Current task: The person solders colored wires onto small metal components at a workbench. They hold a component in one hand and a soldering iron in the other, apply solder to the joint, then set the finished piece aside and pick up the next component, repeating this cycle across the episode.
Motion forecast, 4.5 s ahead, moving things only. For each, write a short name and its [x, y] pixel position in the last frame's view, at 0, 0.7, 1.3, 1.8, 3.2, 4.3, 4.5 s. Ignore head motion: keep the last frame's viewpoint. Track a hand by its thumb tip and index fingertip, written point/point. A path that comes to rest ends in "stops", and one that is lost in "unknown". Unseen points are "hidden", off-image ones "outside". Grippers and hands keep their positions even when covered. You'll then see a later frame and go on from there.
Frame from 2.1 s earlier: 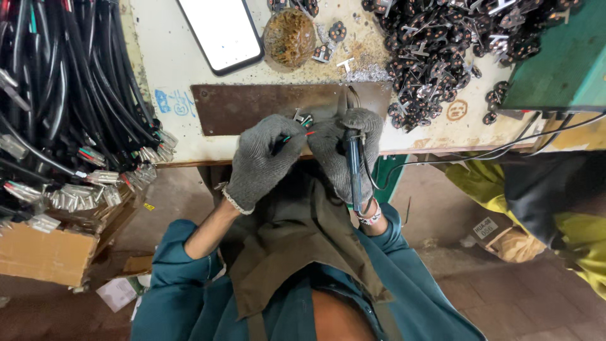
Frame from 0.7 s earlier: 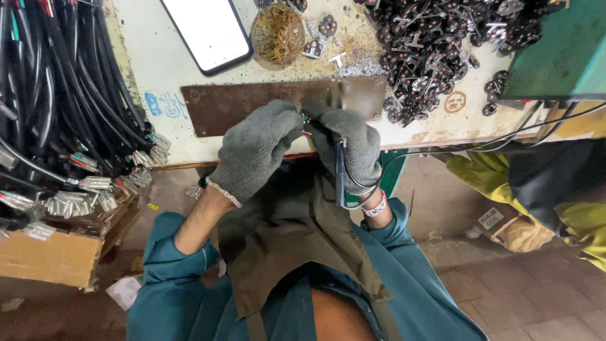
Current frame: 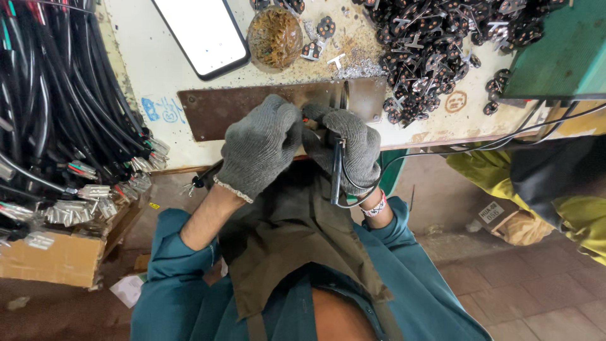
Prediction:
blue-handled soldering iron: [339, 150] [347, 167] [342, 169] [346, 165] [347, 149] [365, 153] [345, 147]
black cable with colored wires: [216, 170] [215, 167] [216, 167] [217, 168] [197, 167] [205, 168] [206, 167]
round black component with metal tab: [308, 120] [304, 115] [305, 116] [304, 119] [283, 111] [296, 119] [295, 120]
round black component with metal tab: hidden hidden hidden hidden [327, 103] [315, 98] [315, 98]
left hand: [297, 130]/[295, 121] [298, 124]/[292, 122] [304, 131]/[294, 126] [304, 131]/[297, 125] [277, 121]/[273, 118] [290, 134]/[286, 126] [290, 137]/[286, 129]
right hand: [305, 136]/[317, 119] [326, 149]/[327, 141] [327, 147]/[325, 145] [327, 158]/[322, 148] [340, 119]/[337, 114] [333, 134]/[341, 129] [328, 114]/[348, 110]

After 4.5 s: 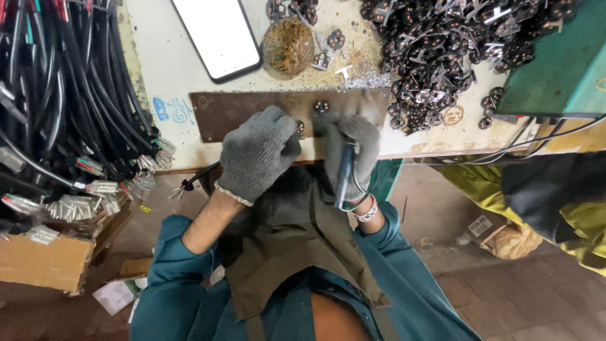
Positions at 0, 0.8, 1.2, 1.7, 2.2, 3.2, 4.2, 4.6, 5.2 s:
blue-handled soldering iron: [347, 154] [357, 146] [361, 142] [355, 146] [355, 149] [354, 165] [339, 175] [355, 167] [363, 154]
black cable with colored wires: hidden hidden hidden hidden hidden [270, 165] [257, 171] [265, 174] [260, 123]
left hand: [294, 143]/[290, 135] [361, 150]/[371, 127] [80, 100]/[56, 85] [113, 61]/[66, 32] unknown
right hand: [332, 122]/[352, 119] [343, 124]/[364, 119] [339, 125]/[360, 122] [332, 124]/[352, 121] [341, 128]/[347, 126] [323, 150]/[339, 141] [312, 172]/[328, 140] [312, 165]/[327, 139] [329, 127]/[354, 135]

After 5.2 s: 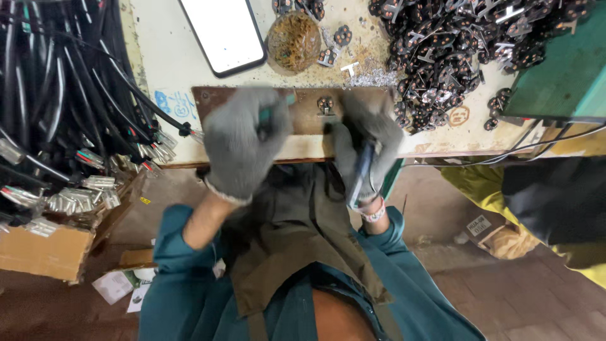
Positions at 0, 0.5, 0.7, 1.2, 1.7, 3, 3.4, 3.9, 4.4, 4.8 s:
blue-handled soldering iron: [366, 154] [356, 148] [330, 152] [348, 173] [339, 177] [334, 172] [366, 152] [384, 177] [349, 160] [346, 174]
black cable with colored wires: [262, 121] [253, 129] [266, 138] [210, 172] [212, 173] [213, 172] [211, 172] [210, 171] [210, 168] [228, 178]
round black component with metal tab: [325, 104] [322, 110] [299, 118] stops
left hand: [284, 110]/[275, 109] [279, 115]/[271, 112] [288, 126]/[282, 122] [293, 133]/[291, 120] [300, 136]/[294, 125] [299, 138]/[294, 122] [298, 128]/[295, 121] [302, 129]/[294, 129] [301, 131]/[291, 128] [302, 122]/[293, 122]
right hand: [332, 126]/[357, 135] [332, 122]/[354, 116] [300, 135]/[329, 123] [326, 162]/[338, 147] [322, 155]/[323, 153] [312, 158]/[319, 149] [355, 152]/[349, 134] [350, 152]/[373, 135] [317, 133]/[335, 138] [310, 156]/[330, 149]

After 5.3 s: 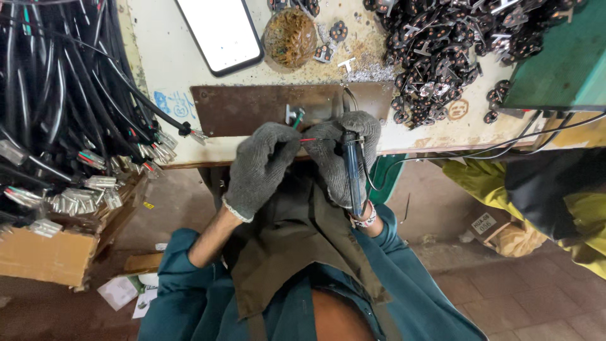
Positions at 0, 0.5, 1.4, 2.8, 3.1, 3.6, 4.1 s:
blue-handled soldering iron: [351, 153] [357, 155] [366, 149] [340, 149] [344, 148] [345, 171] [340, 178]
black cable with colored wires: [276, 152] [278, 153] [238, 76] [218, 170] stops
round black component with metal tab: [296, 115] [305, 122] [239, 35] [306, 119] stops
left hand: [294, 143]/[293, 139] [300, 149]/[298, 144] [271, 81]/[267, 81] [300, 130]/[295, 119] [298, 132]/[295, 120] stops
right hand: [310, 146]/[327, 131] [317, 149]/[333, 135] [333, 132]/[341, 130] [305, 137]/[330, 121] [311, 142]/[334, 121] [329, 154]/[329, 150] [322, 161]/[325, 155]

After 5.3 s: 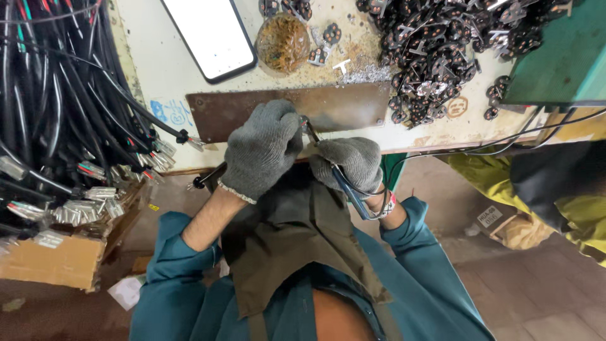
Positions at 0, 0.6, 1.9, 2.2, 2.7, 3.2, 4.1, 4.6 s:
blue-handled soldering iron: [337, 172] [362, 146] [382, 150] [351, 144] [345, 154] [377, 176] [369, 138] [361, 139]
black cable with colored wires: [214, 173] [212, 173] [213, 173] [213, 172] [210, 174] [211, 174] [293, 123] hidden
black cable with colored wires: [121, 87] [121, 87] [121, 87] [121, 87] [121, 87] [121, 87] [121, 87] [110, 64]
round black component with metal tab: [304, 122] [303, 121] [304, 118] [304, 119] [300, 122] [301, 126] [345, 123] hidden
left hand: [297, 131]/[294, 124] [297, 128]/[294, 122] [300, 125]/[297, 120] [299, 124]/[295, 120] [294, 129]/[290, 123] [295, 136]/[291, 130] [269, 166]/[277, 148] [157, 103]/[96, 71]
right hand: [314, 156]/[325, 151] [340, 141]/[352, 134] [350, 110]/[376, 105] [325, 118]/[349, 109] [321, 139]/[331, 130] [344, 147]/[353, 142] [345, 120]/[359, 112] [336, 115]/[357, 112]

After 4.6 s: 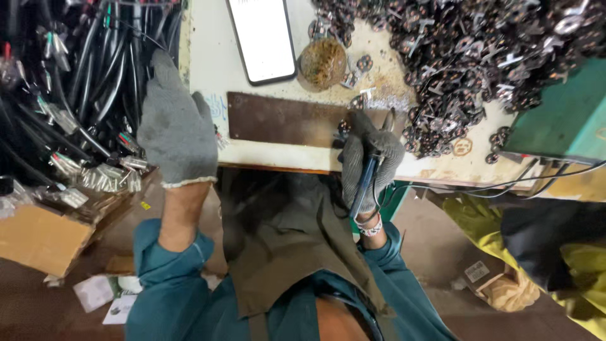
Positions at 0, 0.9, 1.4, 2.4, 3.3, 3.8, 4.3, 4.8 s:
blue-handled soldering iron: [373, 165] [377, 191] [361, 179] [369, 190] [376, 181] [368, 169] [359, 196] [348, 193]
black cable with colored wires: [171, 59] [278, 173] [286, 174] [287, 176] [292, 135] [279, 140] [303, 149] [304, 150]
round black component with metal tab: [344, 128] [344, 128] [344, 128] [344, 128] [344, 128] [343, 136] [323, 135] [324, 133]
left hand: [197, 100]/[155, 62] [301, 170]/[297, 168] [304, 171]/[304, 159] [309, 174]/[309, 165] [310, 139]/[307, 129] [298, 139]/[294, 131] [313, 149]/[311, 138] [315, 149]/[313, 136]
right hand: [353, 140]/[373, 140] [326, 159]/[328, 149] [316, 170]/[339, 156] [324, 169]/[334, 158] [342, 153]/[347, 152] [340, 149]/[364, 142] [339, 173]/[346, 161] [332, 175]/[335, 168]

